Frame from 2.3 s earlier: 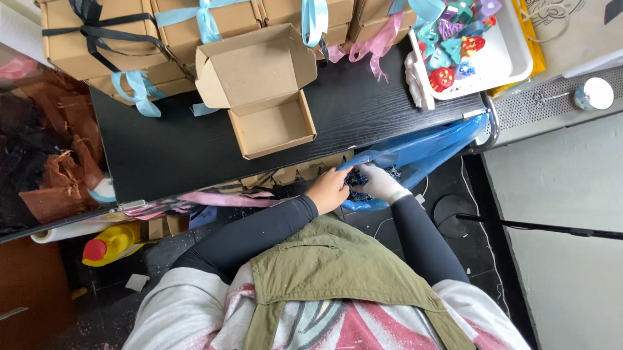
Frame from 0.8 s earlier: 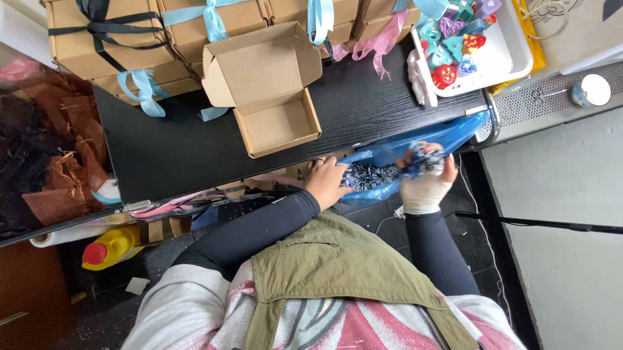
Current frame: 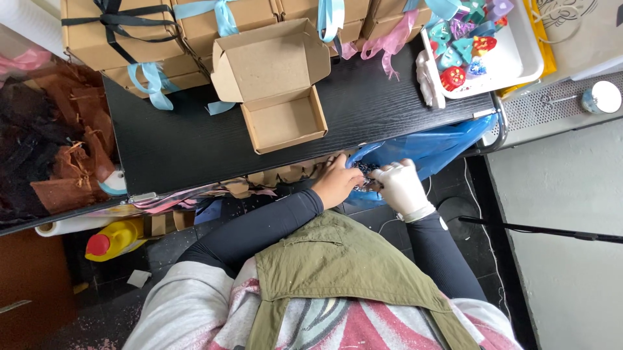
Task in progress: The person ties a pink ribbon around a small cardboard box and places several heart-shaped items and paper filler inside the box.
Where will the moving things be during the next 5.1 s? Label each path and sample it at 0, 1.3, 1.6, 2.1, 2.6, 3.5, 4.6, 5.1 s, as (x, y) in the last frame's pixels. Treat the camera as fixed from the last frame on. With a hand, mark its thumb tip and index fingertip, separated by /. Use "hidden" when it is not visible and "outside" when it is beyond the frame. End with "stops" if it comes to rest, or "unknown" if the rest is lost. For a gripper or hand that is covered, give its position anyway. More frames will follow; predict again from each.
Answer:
blue and white shredded paper filler: (368, 177) (317, 193) hidden hidden hidden (267, 136) (286, 146) (284, 149)
blue plastic bag: (419, 156) (426, 181) stops
small open cardboard box: (279, 99) (279, 99) (279, 99) (279, 99) (279, 99) (274, 115) (283, 123) (284, 124)
left hand: (361, 180)/(360, 180) (325, 152)/(358, 155) (280, 149)/(316, 135) (275, 150)/(311, 127) (309, 157)/(329, 139) (276, 155)/(257, 154) (296, 173)/(285, 154) (297, 185)/(280, 157)
right hand: (373, 184)/(370, 176) (320, 171)/(317, 151) (283, 257)/(275, 197) (299, 164)/(288, 153) (294, 175)/(270, 153) (321, 157)/(317, 148) (309, 181)/(303, 151) (311, 184)/(314, 148)

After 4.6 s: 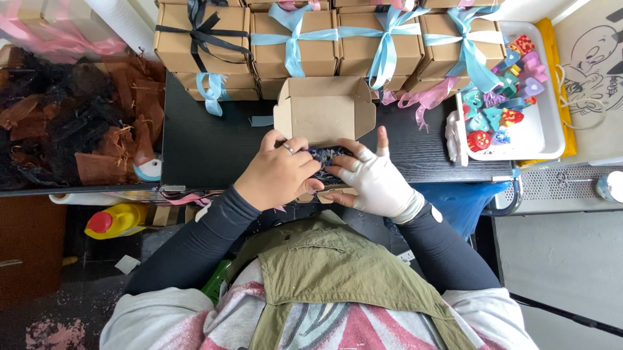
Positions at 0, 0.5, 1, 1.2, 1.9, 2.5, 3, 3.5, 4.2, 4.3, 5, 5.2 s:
blue and white shredded paper filler: (326, 161) (325, 164) (324, 163) (347, 155) stops
small open cardboard box: (324, 141) (324, 142) (325, 140) (327, 140) (343, 132) stops
white wiping cloth: (454, 137) (454, 137) (454, 137) (454, 137) (462, 128) hidden hidden hidden (488, 160) (462, 178) (456, 172) (447, 163)
teal heart-shaped piece: (477, 122) (477, 122) (477, 122) (477, 122) (477, 122) (478, 107) (479, 99) (482, 109) (486, 130) (458, 147) (369, 173) (370, 194)
left hand: (324, 188)/(317, 168) (324, 198)/(311, 170) (315, 201)/(301, 179) (308, 197)/(294, 188) (327, 190)/(324, 155) (325, 186)/(322, 152) (323, 182)/(321, 151) (321, 178)/(321, 152) (331, 173)/(325, 154) (356, 177)/(358, 162) (356, 185)/(365, 151) (356, 198)/(368, 167)
right hand: (330, 198)/(331, 169) (333, 200)/(342, 168) (338, 197)/(352, 176) (347, 191)/(365, 181) (447, 141)/(453, 128) (493, 110)/(499, 103) (458, 104)/(489, 103) (461, 114)/(475, 107) (497, 120)/(490, 118) (469, 140)/(450, 135) (406, 189)/(422, 151) (408, 169)/(428, 134)

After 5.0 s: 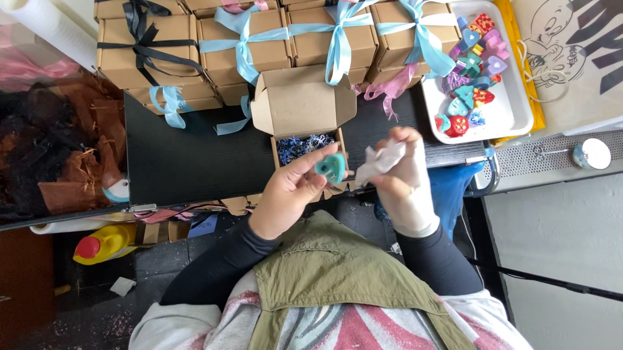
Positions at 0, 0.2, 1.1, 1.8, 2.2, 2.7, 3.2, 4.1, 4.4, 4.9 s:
white wiping cloth: (380, 160) (381, 151) (356, 178) (342, 173) (348, 218) (374, 187) (389, 184) (417, 178) (380, 197) (317, 188)
teal heart-shaped piece: (331, 168) (336, 189) (335, 179) (342, 195) (347, 210) (322, 191) (241, 164) (249, 158) stops
blue-purple heart-shaped piece: (476, 119) (476, 119) (476, 119) (476, 119) (476, 119) (476, 119) (486, 120) (376, 186) (339, 201) (328, 206)
left hand: (326, 181)/(333, 146) (330, 194)/(339, 161) (335, 192)/(335, 157) (338, 202)/(343, 182) (341, 253)/(355, 206) (340, 212)/(327, 178) (253, 173)/(238, 152) (342, 199)/(346, 166) (331, 212)/(344, 181) (320, 213)/(312, 171)
right hand: (374, 180)/(387, 140) (376, 159)/(392, 122) (363, 185)/(356, 166) (366, 196)/(337, 155) (363, 219)/(329, 192) (357, 192)/(364, 193) (490, 131)/(511, 118) (382, 192)/(391, 169) (355, 224)/(359, 178) (334, 219)/(320, 188)

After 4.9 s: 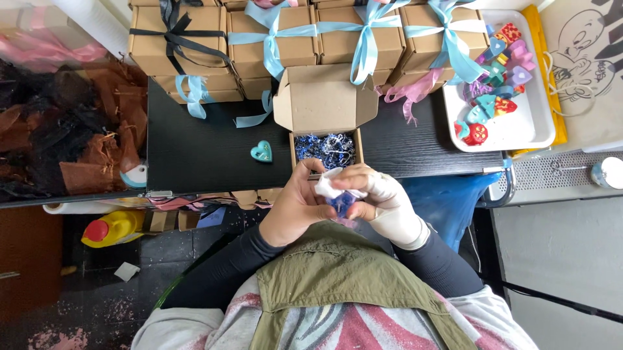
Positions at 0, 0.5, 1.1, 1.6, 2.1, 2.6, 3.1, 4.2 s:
white wiping cloth: (333, 184) (359, 179) (359, 192) (369, 213) (369, 205) hidden hidden (389, 194)
blue-purple heart-shaped piece: (342, 203) (335, 186) (360, 200) (359, 200) (349, 197) (247, 157) (250, 158) (244, 152)
pink flower-shaped piece: (520, 54) (520, 54) (520, 54) (520, 54) (520, 54) (520, 54) (534, 53) (361, 210)
left hand: (332, 210)/(326, 168) (342, 209)/(338, 161) (359, 220)/(366, 188) (352, 232)/(366, 187) (355, 216)/(352, 180) (258, 169)/(241, 147) (259, 173)/(246, 150) (349, 232)/(364, 183)
right hand: (346, 216)/(335, 185) (351, 193)/(363, 196) (387, 180)/(358, 158) (378, 191)/(343, 169) (364, 188)/(346, 187) (548, 62)/(555, 55) (535, 57)/(553, 64) (363, 207)/(365, 198)

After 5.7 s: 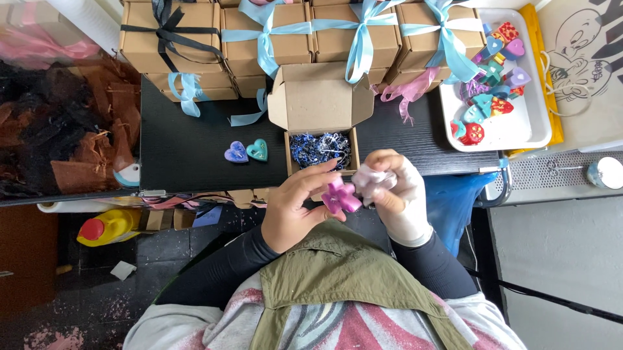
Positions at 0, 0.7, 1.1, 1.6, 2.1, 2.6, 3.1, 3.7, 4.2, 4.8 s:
white wiping cloth: (373, 181) (387, 205) (363, 196) (352, 194) (372, 186) (354, 209) (351, 192) (364, 196) (342, 184) (362, 198)
pink flower-shaped piece: (340, 195) (341, 210) (339, 204) (334, 200) (336, 193) (327, 187) (330, 184) (341, 193) (330, 181) (294, 170)
left hand: (341, 211)/(334, 176) (345, 228)/(334, 192) (342, 221)/(332, 183) (342, 224)/(329, 182) (346, 219)/(340, 178) (341, 211)/(328, 170) (347, 217)/(336, 158) (348, 222)/(346, 169) (338, 212)/(329, 170) (295, 195)/(294, 159)
right hand: (368, 195)/(372, 174) (379, 221)/(380, 209) (364, 207)/(373, 197) (343, 211)/(345, 196) (370, 180)/(375, 174) (355, 192)/(345, 194) (342, 210)/(343, 191) (362, 191)/(361, 181) (338, 196)/(343, 195) (374, 194)/(371, 182)

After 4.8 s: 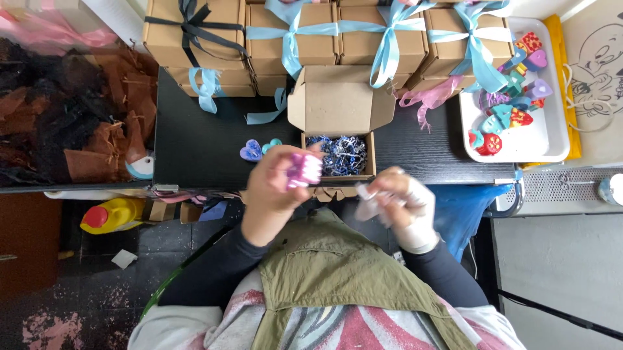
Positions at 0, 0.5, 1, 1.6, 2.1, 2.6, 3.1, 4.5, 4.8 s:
white wiping cloth: (370, 201) (436, 148) (460, 127) (448, 129) stops
pink flower-shaped piece: (303, 170) (217, 172) (242, 162) (241, 151) stops
black organza pouch: hidden hidden hidden hidden (80, 129) (47, 131) (132, 141) (146, 152) (155, 190)
brown organza pouch: hidden hidden hidden (144, 107) (144, 107) (144, 107) (144, 107) (144, 98) (190, 151)
left hand: (306, 196)/(306, 159) (232, 182)/(212, 156) (247, 179)/(246, 144) (105, 143)/(99, 134) (70, 135)/(68, 130) (34, 136)/(8, 133) (146, 145)/(133, 116) (118, 117)/(131, 100) (152, 161)/(177, 164)
right hand: (383, 198)/(382, 186) (402, 164)/(411, 154) (414, 145)/(446, 125) (406, 134)/(408, 131) (404, 132)/(403, 133) (409, 132)/(405, 132) (410, 135)/(406, 138) (397, 132)/(394, 132) (401, 142)/(396, 144)

